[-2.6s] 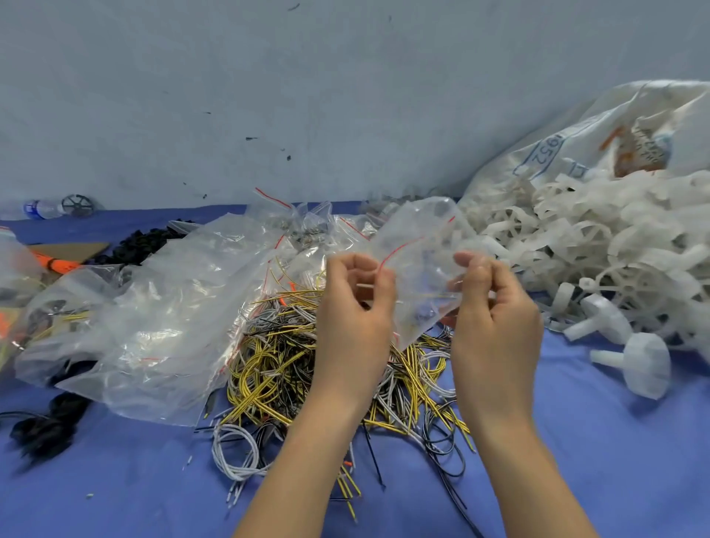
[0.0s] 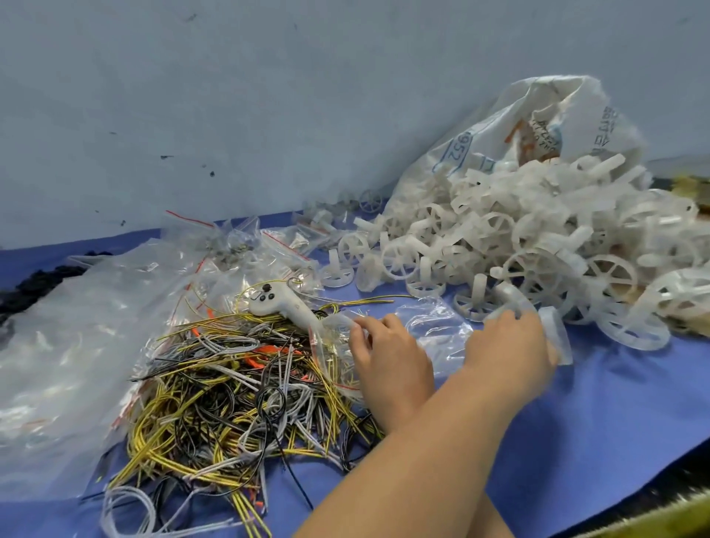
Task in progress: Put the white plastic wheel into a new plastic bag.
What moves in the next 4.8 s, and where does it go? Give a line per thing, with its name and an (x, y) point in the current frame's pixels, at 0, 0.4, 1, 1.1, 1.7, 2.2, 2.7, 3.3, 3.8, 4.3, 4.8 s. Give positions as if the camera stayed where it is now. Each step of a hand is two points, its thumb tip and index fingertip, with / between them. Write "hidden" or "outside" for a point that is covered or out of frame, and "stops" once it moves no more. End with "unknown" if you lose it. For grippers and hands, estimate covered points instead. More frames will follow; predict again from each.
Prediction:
clear zip bag with red seal: hidden hidden (417, 340) (397, 338) (373, 350) (394, 341) (380, 343) (398, 339) (412, 351) (396, 344) (405, 345)
large white plastic wheel: (554, 336) (496, 315) (350, 261) (274, 277) (309, 330) (311, 308) hidden hidden hidden hidden hidden
small white plastic wheel: (372, 273) (372, 273) (372, 273) (372, 273) (372, 273) (372, 273) (372, 273) (372, 270) (394, 256) (271, 287) (280, 300)

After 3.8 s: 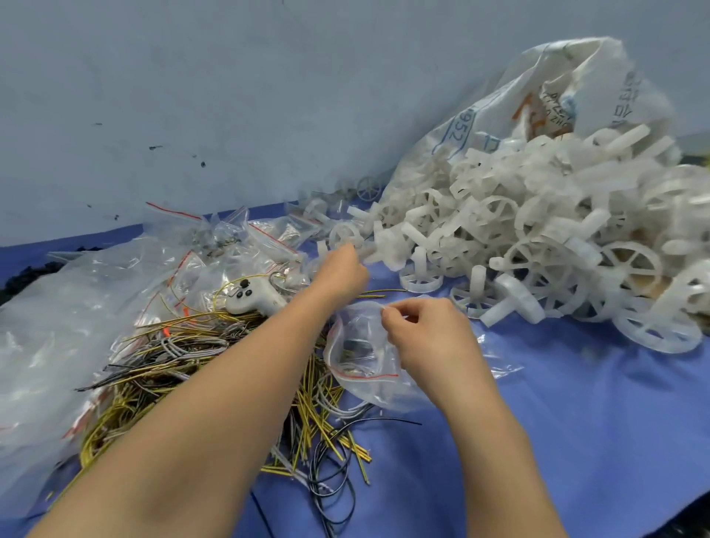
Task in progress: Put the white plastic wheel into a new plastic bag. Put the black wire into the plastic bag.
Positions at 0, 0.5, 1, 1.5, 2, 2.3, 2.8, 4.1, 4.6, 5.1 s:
clear zip bag with red seal: (394, 355) (372, 349) (383, 350) (333, 347) (376, 342) (387, 345) (354, 350) (317, 365) (314, 366) (335, 371)
small white plastic wheel: (388, 247) (238, 284) (246, 299) (324, 314) hidden hidden hidden hidden hidden hidden
left hand: (350, 267)/(352, 253) (226, 292)/(244, 276) (200, 275)/(251, 288) (291, 324)/(286, 312) (327, 360)/(344, 354) (333, 335)/(347, 370) (339, 364)/(358, 343) (140, 301)/(154, 299) (135, 306)/(155, 314) (294, 328)/(314, 350)
right hand: (390, 310)/(386, 337) (343, 302)/(334, 314) (325, 308)/(315, 306) (325, 289)/(326, 296) (272, 323)/(282, 322) (277, 321)/(286, 320) (305, 310)/(311, 321) (307, 303)/(310, 324) (307, 302)/(308, 324) (295, 318)/(298, 333)

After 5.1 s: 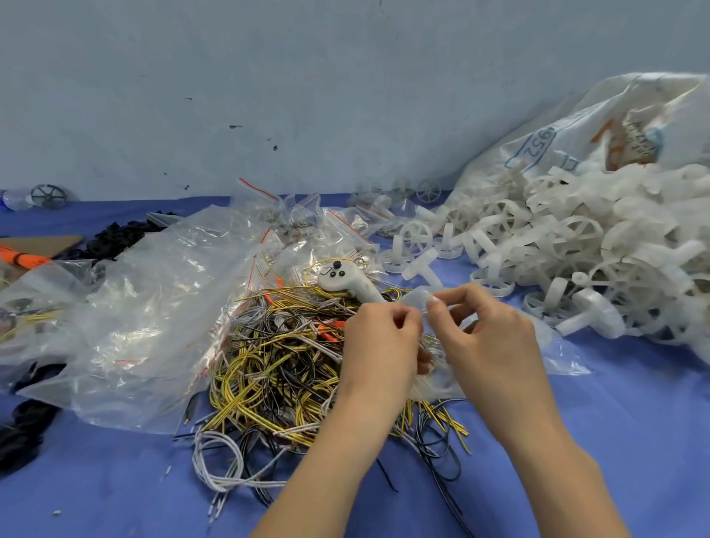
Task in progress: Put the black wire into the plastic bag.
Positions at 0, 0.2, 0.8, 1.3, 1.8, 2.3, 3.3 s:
clear zip bag with red seal: (466, 349) (468, 347) (450, 341) (451, 334) stops
coiled black wire: hidden hidden hidden hidden hidden (356, 320) (348, 293)
left hand: (414, 309)/(431, 331) (427, 311)/(476, 339) (396, 283)/(414, 284) (304, 285)/(312, 295) (298, 293)/(302, 294) (350, 319)/(357, 310) (342, 276)/(336, 293)
right hand: (430, 300)/(430, 313) (428, 306)/(427, 315) (451, 290)/(450, 306) (453, 276)/(450, 297) (460, 275)/(458, 294) stops

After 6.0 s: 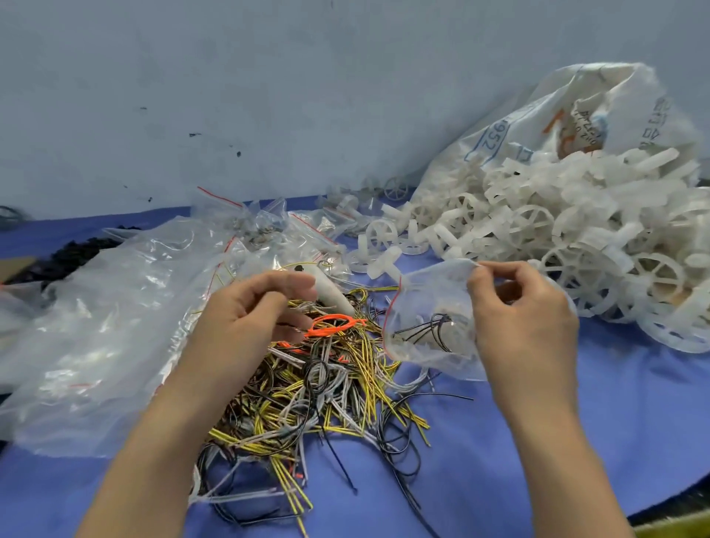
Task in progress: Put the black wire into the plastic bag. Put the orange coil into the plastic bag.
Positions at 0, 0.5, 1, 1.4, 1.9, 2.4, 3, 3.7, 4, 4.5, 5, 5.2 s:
clear zip bag with red seal: (449, 319) (451, 333) (440, 332) (415, 352) (406, 365) (407, 363) (417, 371) (403, 369) (412, 364) (407, 365) (398, 364) (407, 356)
coiled black wire: (429, 331) hidden hidden hidden (406, 338) hidden hidden hidden hidden hidden hidden hidden
orange coil: (331, 325) (331, 325) (331, 325) (331, 325) (331, 325) (331, 325) (338, 323) (306, 305) (366, 366) (415, 328) (417, 369) (417, 388)
right hand: (481, 265)/(473, 278) (390, 353)/(399, 357) (346, 354)/(362, 357) (491, 311)/(476, 307) (436, 291)/(419, 291) (353, 312)/(346, 314) (364, 349)/(358, 341) (383, 327)/(371, 326) (381, 321)/(369, 308) (378, 325)/(363, 310) (373, 319)/(357, 309) (393, 310)/(377, 301)

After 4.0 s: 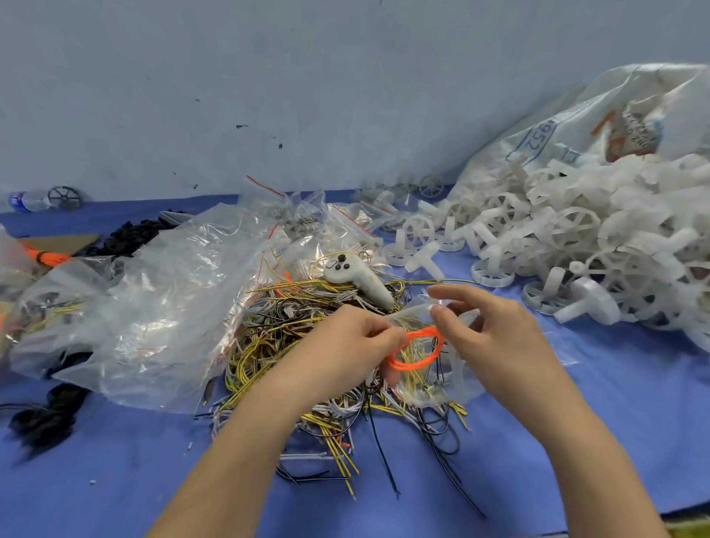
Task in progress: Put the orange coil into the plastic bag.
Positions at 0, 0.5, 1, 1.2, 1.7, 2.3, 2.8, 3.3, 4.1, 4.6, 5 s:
clear zip bag with red seal: (460, 349) (457, 350) (449, 348) (458, 341) (469, 326) (438, 344) (437, 335) (443, 334) (446, 325) (460, 327) (467, 329)
coiled black wire: hidden hidden hidden hidden (456, 316) hidden hidden hidden (442, 330) (448, 336) hidden
orange coil: (415, 348) (463, 317) (467, 353) (468, 371) (474, 360) (470, 356) (467, 354) (470, 351) (481, 356) (486, 356) (471, 358)
small zip bag of metal parts: hidden hidden hidden hidden hidden (350, 229) (350, 229) (357, 239) (395, 218) (393, 287) (434, 309)
left hand: (406, 330)/(404, 363) (459, 319)/(473, 334) (443, 328)/(453, 315) (445, 329)/(462, 325) (422, 312)/(444, 312) (287, 273)/(313, 265) (324, 211)/(334, 209) (339, 220)/(339, 223) (359, 194)/(362, 216) (370, 283)/(383, 295) (432, 310)/(443, 297)
right hand: (431, 308)/(422, 295) (430, 311)/(416, 296) (426, 305)/(412, 294) (445, 298)/(431, 289) (486, 279)/(478, 267) (416, 318)/(397, 295) (419, 283)/(421, 305) (422, 279)/(422, 302) (461, 282)/(426, 270) (463, 270)/(444, 269) (454, 279)/(435, 272)

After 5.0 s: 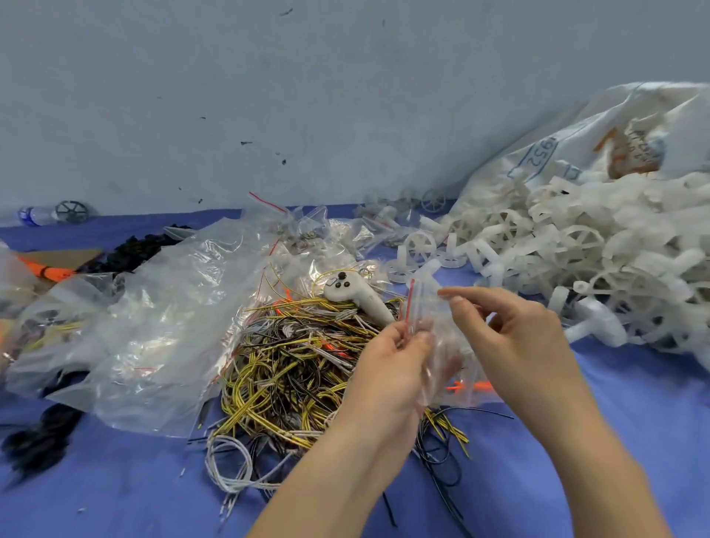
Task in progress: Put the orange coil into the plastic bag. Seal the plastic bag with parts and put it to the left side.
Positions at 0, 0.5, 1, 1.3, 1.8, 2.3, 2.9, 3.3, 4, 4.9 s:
clear zip bag with red seal: (466, 355) (461, 359) (493, 355) (460, 368) (414, 354) (452, 353) (467, 359) (469, 361) (457, 362) (440, 309)
orange coil: (470, 386) hidden hidden hidden (493, 386) (487, 387) (493, 392) hidden hidden (460, 384)
small zip bag of metal parts: (433, 333) hidden hidden hidden hidden hidden hidden hidden hidden (418, 329)
black plastic ring: hidden hidden hidden hidden hidden (65, 410) (296, 353) (431, 353) (446, 402) (452, 352)
left hand: (431, 333)/(442, 320) (436, 316)/(478, 335) (445, 314)/(471, 329) (375, 372)/(411, 342) (8, 403)/(31, 377) (68, 422)/(51, 421) (304, 355)/(306, 368) (430, 354)/(431, 382) (411, 326)/(414, 320) (362, 238)/(369, 249)
right hand: (452, 303)/(433, 296) (438, 306)/(418, 300) (415, 313)/(401, 300) (409, 310)/(398, 304) (389, 308)/(378, 296) (375, 319)/(365, 309) (381, 320)/(368, 310) (431, 306)/(425, 298) (431, 319)/(448, 292) (539, 199)/(541, 220)

